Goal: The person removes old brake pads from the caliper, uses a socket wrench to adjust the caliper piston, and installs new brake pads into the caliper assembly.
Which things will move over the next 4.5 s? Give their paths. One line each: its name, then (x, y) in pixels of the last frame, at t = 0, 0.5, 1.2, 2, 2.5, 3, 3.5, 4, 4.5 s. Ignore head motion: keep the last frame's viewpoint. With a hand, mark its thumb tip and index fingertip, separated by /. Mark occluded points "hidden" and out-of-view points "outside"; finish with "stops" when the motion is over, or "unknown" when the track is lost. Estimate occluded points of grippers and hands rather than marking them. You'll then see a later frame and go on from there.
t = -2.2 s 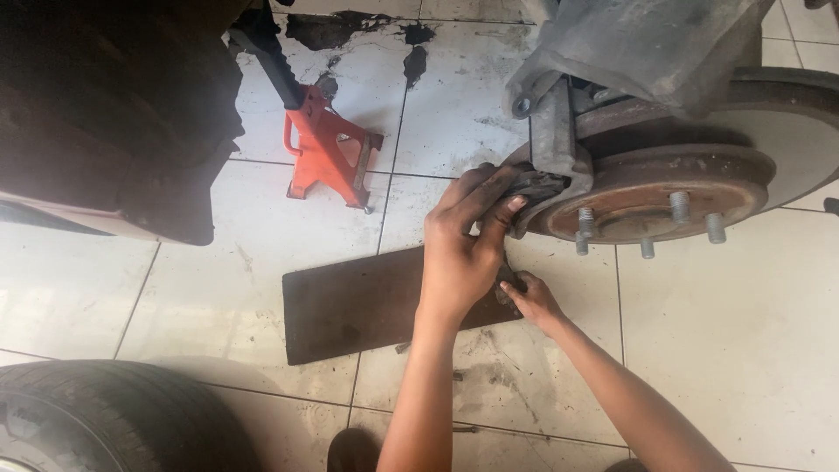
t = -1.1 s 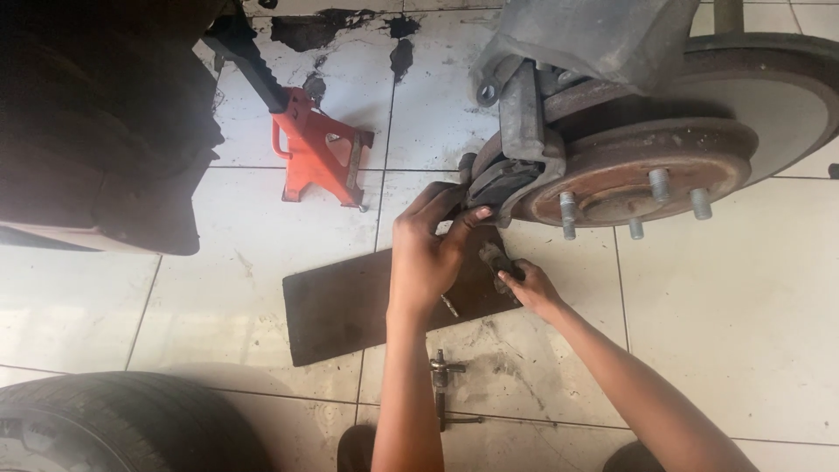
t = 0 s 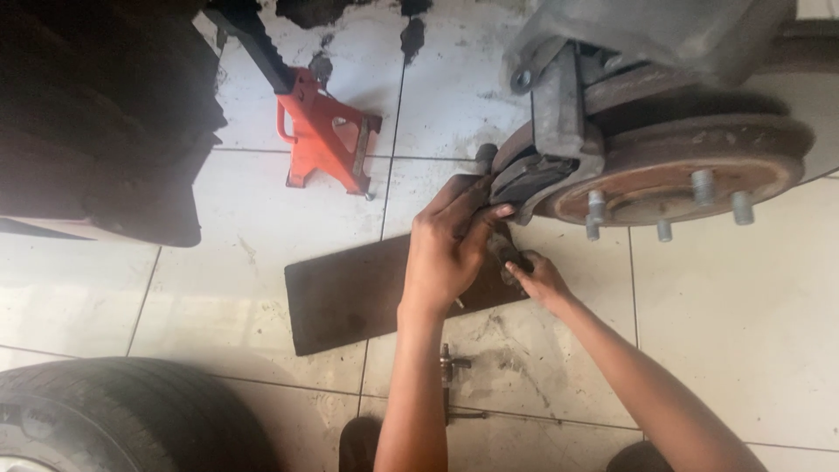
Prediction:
dark brake pad with black shim: (532, 177) (510, 190) (526, 180) (530, 175) (537, 179) (532, 180) (520, 158) (534, 154) (524, 153)
worn grey-brown brake pad: (509, 256) (505, 250) (505, 252) (505, 251) (507, 254) (517, 259) (519, 248) (521, 238) (506, 235)
left hand: (495, 210)/(492, 174) (473, 210)/(470, 180) (486, 207)/(484, 178) (497, 196)/(488, 172) (502, 198)/(492, 176) (499, 201)/(484, 174) (498, 195)/(472, 167) (508, 187)/(486, 154) (497, 181)/(469, 152)
right hand: (506, 263)/(513, 264) (505, 262)/(512, 262) (504, 262)/(512, 261) (503, 261)/(509, 262) (503, 262)/(511, 261) (505, 262)/(514, 261) (527, 254)/(538, 237) (530, 249)/(531, 235) (529, 246)/(518, 239)

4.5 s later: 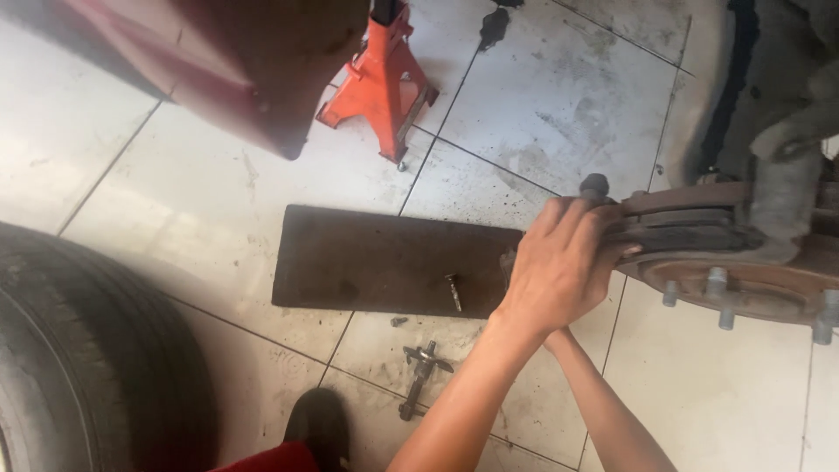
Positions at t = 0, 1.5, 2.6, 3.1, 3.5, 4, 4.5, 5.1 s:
dark brake pad with black shim: (684, 235) (553, 251) (673, 244) (682, 241) (593, 221) (662, 223) (560, 224) (703, 263)
worn grey-brown brake pad: (509, 267) (492, 289) (507, 281) (514, 280) (514, 280) (518, 285) (515, 278) (520, 287)
left hand: (627, 245)/(617, 205) (572, 254)/(566, 224) (658, 252)/(648, 221) (630, 247)/(627, 221) (579, 239)/(564, 213) (646, 242)/(629, 218) (569, 239)/(540, 192) (712, 269)/(702, 225)
right hand: (529, 287)/(517, 275) (489, 294)/(490, 293) (509, 288)/(514, 284) stops

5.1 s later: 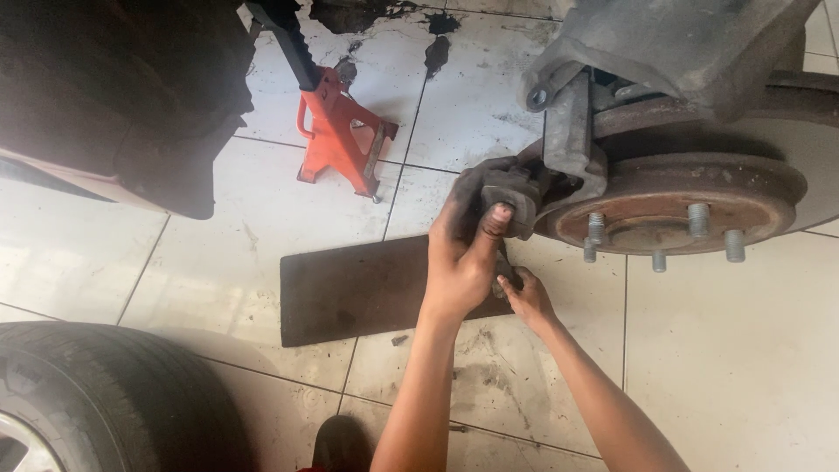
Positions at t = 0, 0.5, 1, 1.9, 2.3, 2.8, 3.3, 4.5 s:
dark brake pad with black shim: (509, 201) (452, 222) (439, 238) (517, 206) (502, 208) (496, 203) (498, 201) (529, 194)
left hand: (508, 204)/(503, 170) (404, 197)/(454, 159) (381, 208)/(439, 192) (494, 229)/(480, 204) (483, 219)/(477, 192) (481, 215)/(477, 192) (480, 215)/(474, 194) (486, 211)/(489, 195)
right hand: (499, 276)/(509, 272) (500, 275)/(506, 277) (498, 282)/(517, 269) (525, 218)/(541, 164) (531, 237)/(531, 191) (525, 217)/(524, 175) (538, 220)/(517, 173) (586, 234)/(578, 180)

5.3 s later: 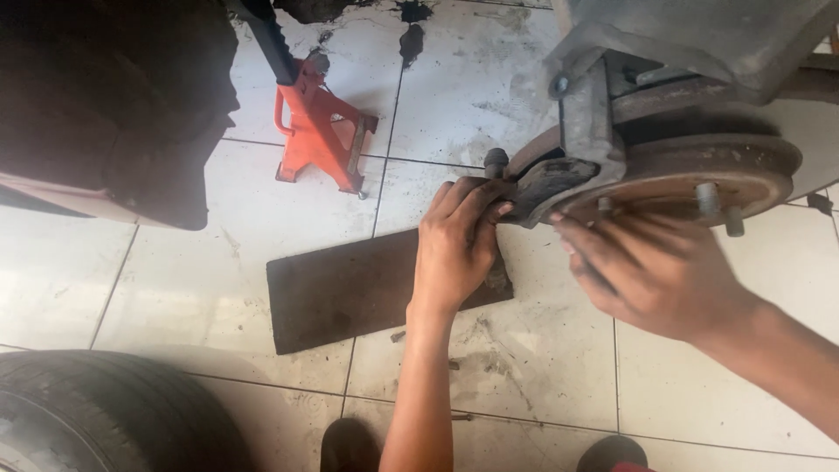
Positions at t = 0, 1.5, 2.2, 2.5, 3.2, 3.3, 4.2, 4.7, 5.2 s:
dark brake pad with black shim: (545, 184) (539, 180) (535, 181) (543, 181) (513, 189) (476, 195) (392, 255) (399, 264) (419, 260)
left hand: (501, 206)/(507, 186) (495, 211)/(493, 193) (495, 210)/(490, 193) (495, 212)/(489, 193) (472, 217)/(461, 197) (445, 220)/(429, 197) (379, 270)/(378, 277) (402, 272)/(376, 274) (503, 274)/(479, 251)
right hand: (577, 254)/(559, 221) (532, 290)/(535, 257) (523, 273)/(525, 245) (527, 254)/(532, 230) (524, 267)/(531, 252) (524, 268)/(528, 253) (516, 330)/(514, 308) (514, 340)/(500, 316) (534, 368)/(514, 338)

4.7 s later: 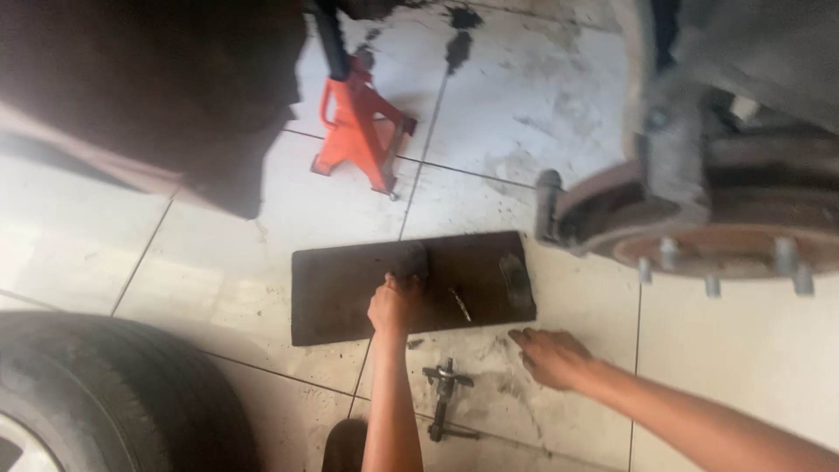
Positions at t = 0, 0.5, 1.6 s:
dark brake pad with black shim: (413, 266) (435, 264) (435, 264)
left hand: (416, 275)/(388, 274) (520, 286)/(497, 259) (537, 315)/(510, 285)
right hand: (527, 356)/(514, 330) (544, 386)/(526, 352) (547, 389)/(535, 358)

